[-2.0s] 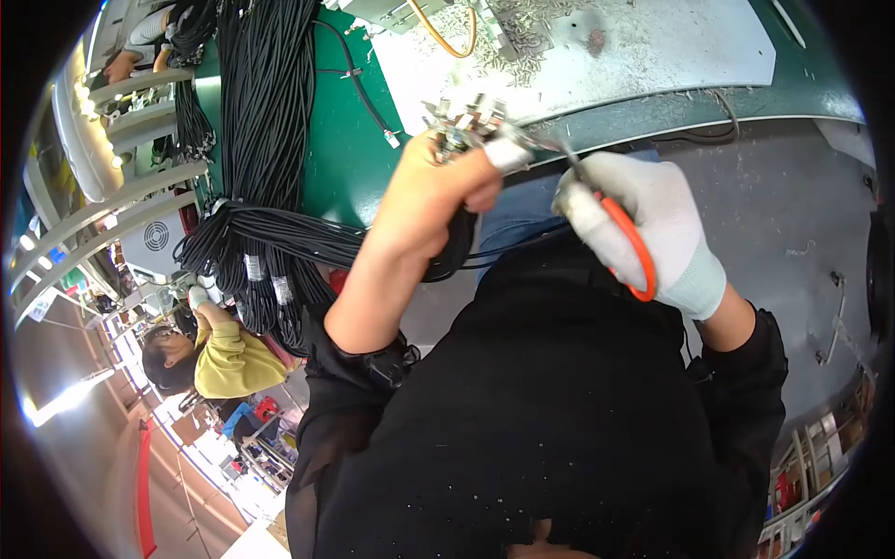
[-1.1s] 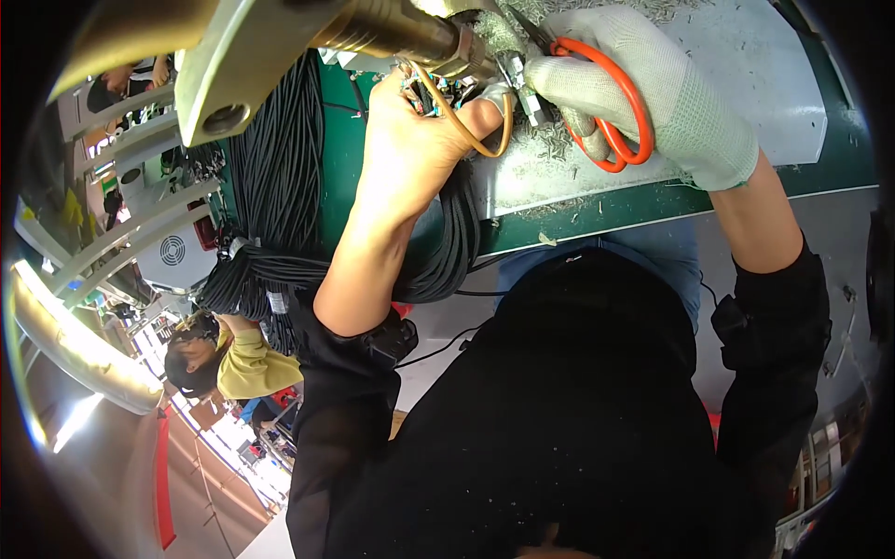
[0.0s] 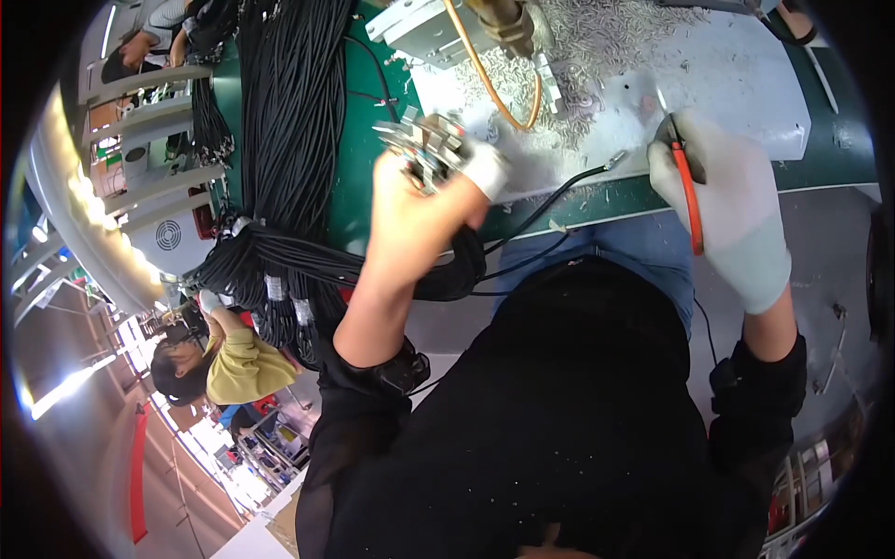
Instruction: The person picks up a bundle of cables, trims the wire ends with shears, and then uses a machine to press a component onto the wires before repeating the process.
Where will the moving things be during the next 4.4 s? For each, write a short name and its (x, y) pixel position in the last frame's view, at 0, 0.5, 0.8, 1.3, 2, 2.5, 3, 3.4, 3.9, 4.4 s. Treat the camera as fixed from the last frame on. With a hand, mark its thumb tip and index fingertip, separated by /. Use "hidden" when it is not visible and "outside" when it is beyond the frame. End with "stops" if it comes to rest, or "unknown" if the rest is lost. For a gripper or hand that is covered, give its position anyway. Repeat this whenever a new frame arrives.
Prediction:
orange-handled shears: (682, 165) (672, 311) (674, 332) (674, 337) (633, 298) (607, 75) (595, 42) (597, 39) (605, 53) (602, 47)
bundle of black cables with metal connectors: (428, 145) (525, 312) (554, 275) (601, 320) (528, 223) (468, 73) (467, 52) (476, 67) (472, 59) (472, 57)
left hand: (477, 162)/(475, 159) (566, 301)/(568, 284) (607, 314)/(608, 282) (652, 306)/(654, 281) (583, 254)/(572, 229) (514, 79)/(509, 82) (530, 73)/(515, 47) (525, 76)/(508, 55) (524, 80)/(512, 58) (526, 83)/(518, 59)
right hand: (631, 160)/(643, 171) (638, 292)/(637, 313) (660, 319)/(669, 303) (656, 326)/(666, 299) (606, 286)/(613, 282) (575, 62)/(598, 91) (558, 39)/(586, 67) (561, 37)/(584, 64) (563, 50)/(599, 94) (566, 46)/(598, 92)

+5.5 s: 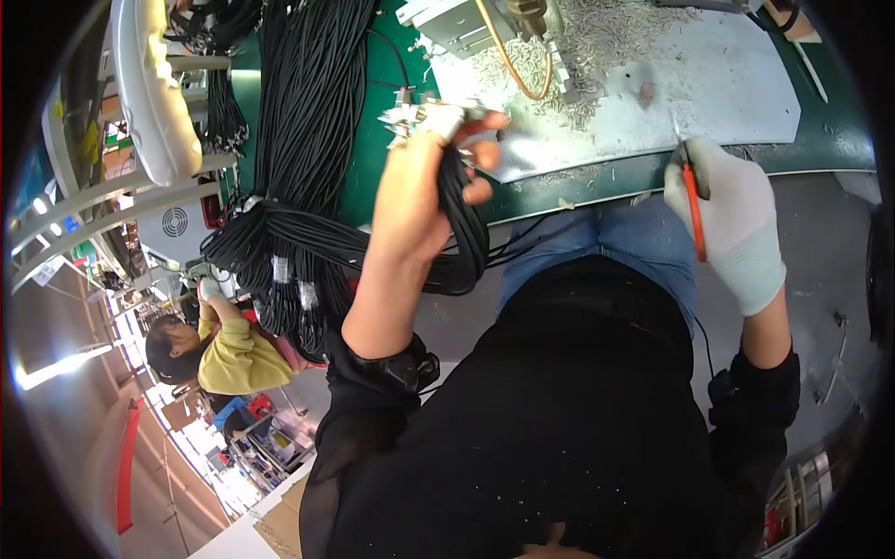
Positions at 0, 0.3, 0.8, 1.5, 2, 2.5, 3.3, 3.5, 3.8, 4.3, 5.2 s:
orange-handled shears: (689, 184) (547, 228) (726, 254) (664, 247) (645, 246) (651, 240) (604, 32) (595, 23) (600, 12) (598, 14) (626, 166)
bundle of black cables with metal connectors: (436, 129) (459, 168) (581, 240) (571, 183) (569, 217) (583, 205) (494, 36) (490, 29) (493, 35) (494, 42) (527, 153)
left hand: (440, 110)/(471, 120) (488, 174)/(524, 162) (614, 247)/(630, 222) (626, 206)/(625, 173) (598, 209)/(603, 172) (614, 202)/(606, 174) (532, 42)/(527, 44) (535, 39)/(526, 31) (535, 52)/(531, 37) (536, 45)/(527, 40) (575, 184)/(570, 152)
right hand: (675, 163)/(688, 163) (531, 222)/(526, 201) (698, 232)/(692, 241) (667, 218)/(675, 197) (629, 230)/(634, 206) (645, 213)/(657, 207) (574, 17)/(599, 49) (564, 17)/(588, 43) (588, 40)/(576, 32) (581, 30)/(574, 33) (600, 165)/(603, 142)

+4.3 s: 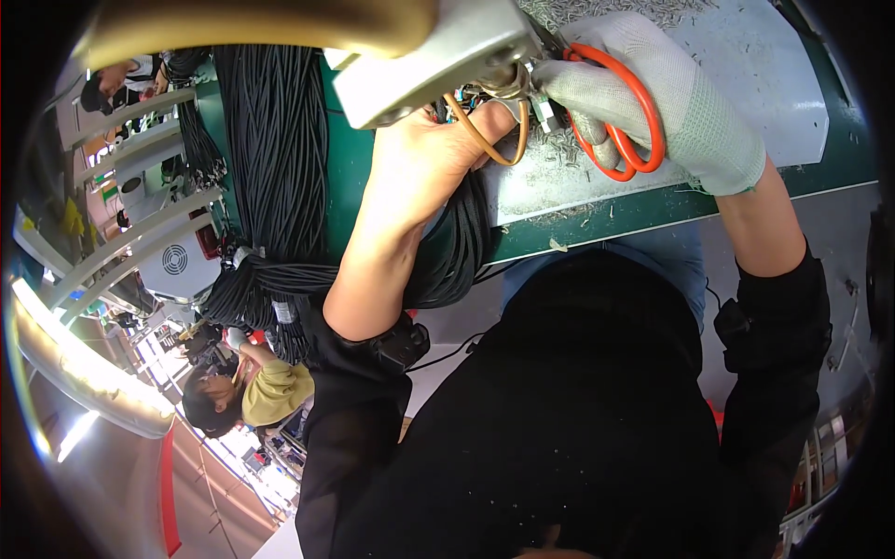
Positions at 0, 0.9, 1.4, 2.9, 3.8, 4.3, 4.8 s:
orange-handled shears: (598, 78) (607, 333) (694, 404) (640, 391) (604, 90) (600, 75) (609, 81)
bundle of black cables with metal connectors: (450, 109) (493, 306) (520, 361) (534, 322) (443, 103) (449, 96) (447, 111)
left hand: (507, 108)/(497, 93) (548, 338)/(545, 300) (566, 389)/(571, 357) (592, 348)/(579, 325) (499, 110)/(495, 108) (514, 104)/(508, 90) (515, 109)/(506, 107)
right hand: (570, 114)/(560, 111) (573, 343)/(585, 294) (670, 395)/(653, 394) (602, 387)/(620, 376) (561, 99)/(575, 117) (549, 81)/(569, 106) (551, 90)/(571, 107)

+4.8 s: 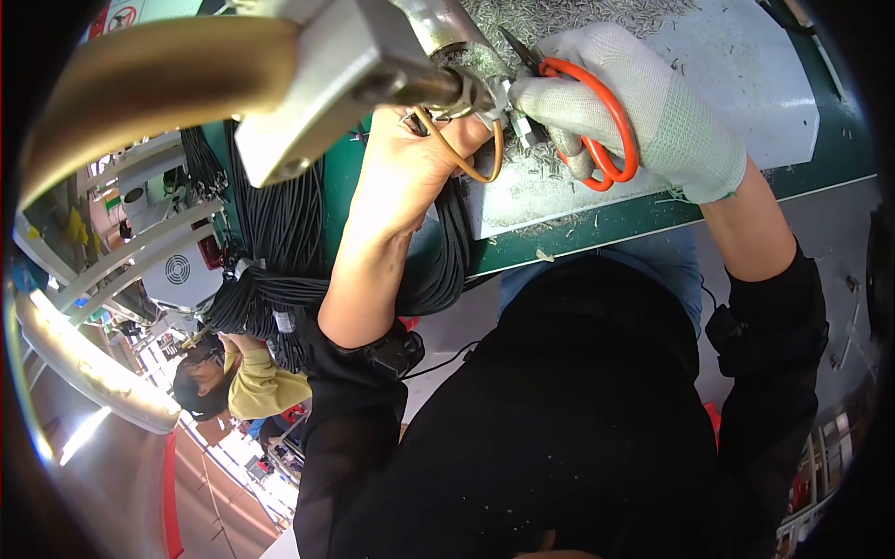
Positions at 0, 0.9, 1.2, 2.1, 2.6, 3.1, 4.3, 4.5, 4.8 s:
orange-handled shears: (573, 87) (561, 113) (575, 121) (647, 346) (639, 381) (619, 382) (568, 90) (571, 79) (575, 73)
bundle of black cables with metal connectors: (425, 123) (424, 123) (433, 125) (510, 330) (534, 354) (524, 349) (426, 105) (428, 113) (448, 189)
left hand: (488, 119)/(481, 117) (484, 137)/(475, 126) (490, 137)/(480, 129) (558, 347)/(555, 323) (592, 351)/(585, 327) (575, 348)/(554, 333) (483, 112)/(481, 101) (485, 119)/(479, 110) (473, 116)/(472, 114)
right hand: (516, 100)/(540, 114) (515, 123)/(547, 167) (525, 140)/(563, 172) (611, 352)/(612, 347) (625, 362)/(642, 347) (606, 365)/(618, 350) (514, 97)/(552, 126) (527, 96)/(556, 109) (539, 134)/(550, 117)

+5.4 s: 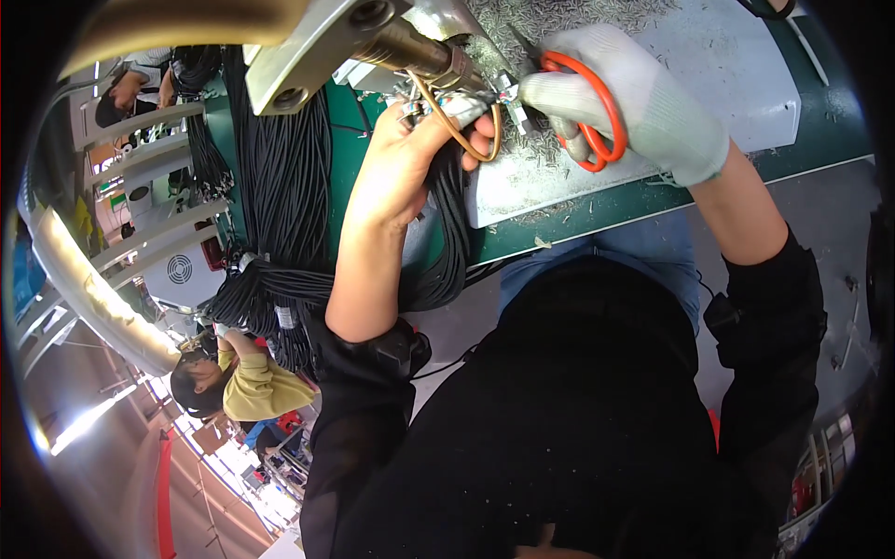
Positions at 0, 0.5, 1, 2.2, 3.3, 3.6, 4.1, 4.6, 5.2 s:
orange-handled shears: (568, 81) (616, 282) (657, 360) (615, 338) (574, 78) (563, 76) (569, 73) (571, 65) (579, 93)
bundle of black cables with metal connectors: (434, 109) (519, 277) (517, 347) (528, 305) (438, 103) (440, 97) (440, 97) (449, 96) (438, 110)
left hand: (476, 113)/(473, 122) (550, 287)/(532, 259) (559, 371)/(564, 337) (568, 302)/(557, 283) (484, 109)/(477, 104) (484, 105)/(477, 99) (507, 110)/(494, 96) (511, 98)/(492, 89) (491, 127)/(482, 103)
right hand: (544, 96)/(556, 114) (584, 280)/(589, 292) (621, 362)/(627, 368) (604, 328)/(617, 311) (536, 90)/(554, 106) (541, 116)/(531, 98) (534, 89)/(539, 94) (536, 79)/(562, 116) (530, 100)/(561, 139)

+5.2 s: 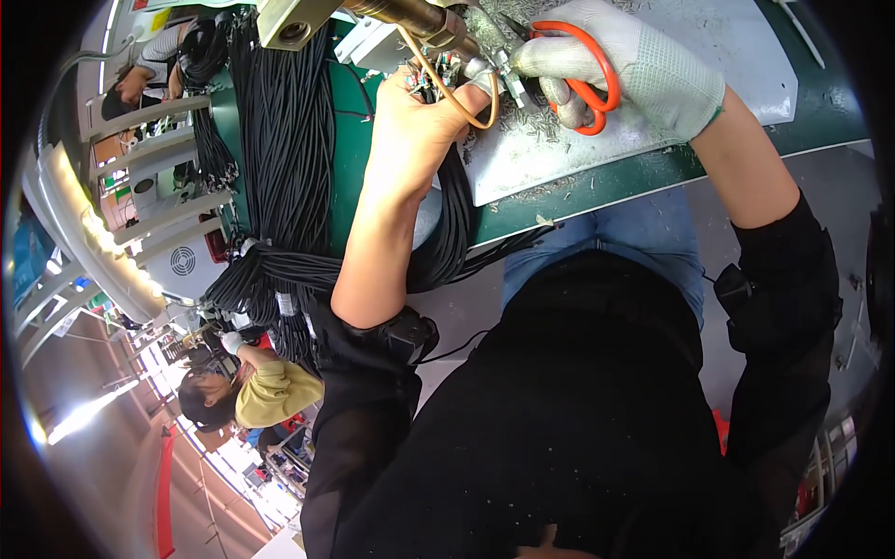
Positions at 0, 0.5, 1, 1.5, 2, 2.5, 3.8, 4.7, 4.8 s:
orange-handled shears: (565, 50) (548, 42) (558, 42) (640, 204) (643, 258) (675, 262) (638, 310) (622, 277) (624, 266)
bundle of black cables with metal connectors: (434, 78) (437, 76) (436, 75) (455, 218) (529, 286) (518, 279) (512, 265) (518, 223) (515, 215)
left hand: (484, 92)/(477, 73) (500, 84)/(478, 63) (499, 82)/(482, 69) (499, 215)/(498, 199) (571, 319)/(565, 283) (572, 287)/(579, 266) (588, 264)/(581, 222) (578, 227)/(559, 215) (574, 218)/(556, 205)
right hand: (517, 58)/(551, 96) (510, 54)/(546, 89) (516, 59)/(555, 97) (601, 219)/(624, 189) (590, 268)/(606, 239) (631, 272)/(637, 272) (605, 301)/(613, 290) (594, 268)/(609, 260) (588, 264)/(606, 260)

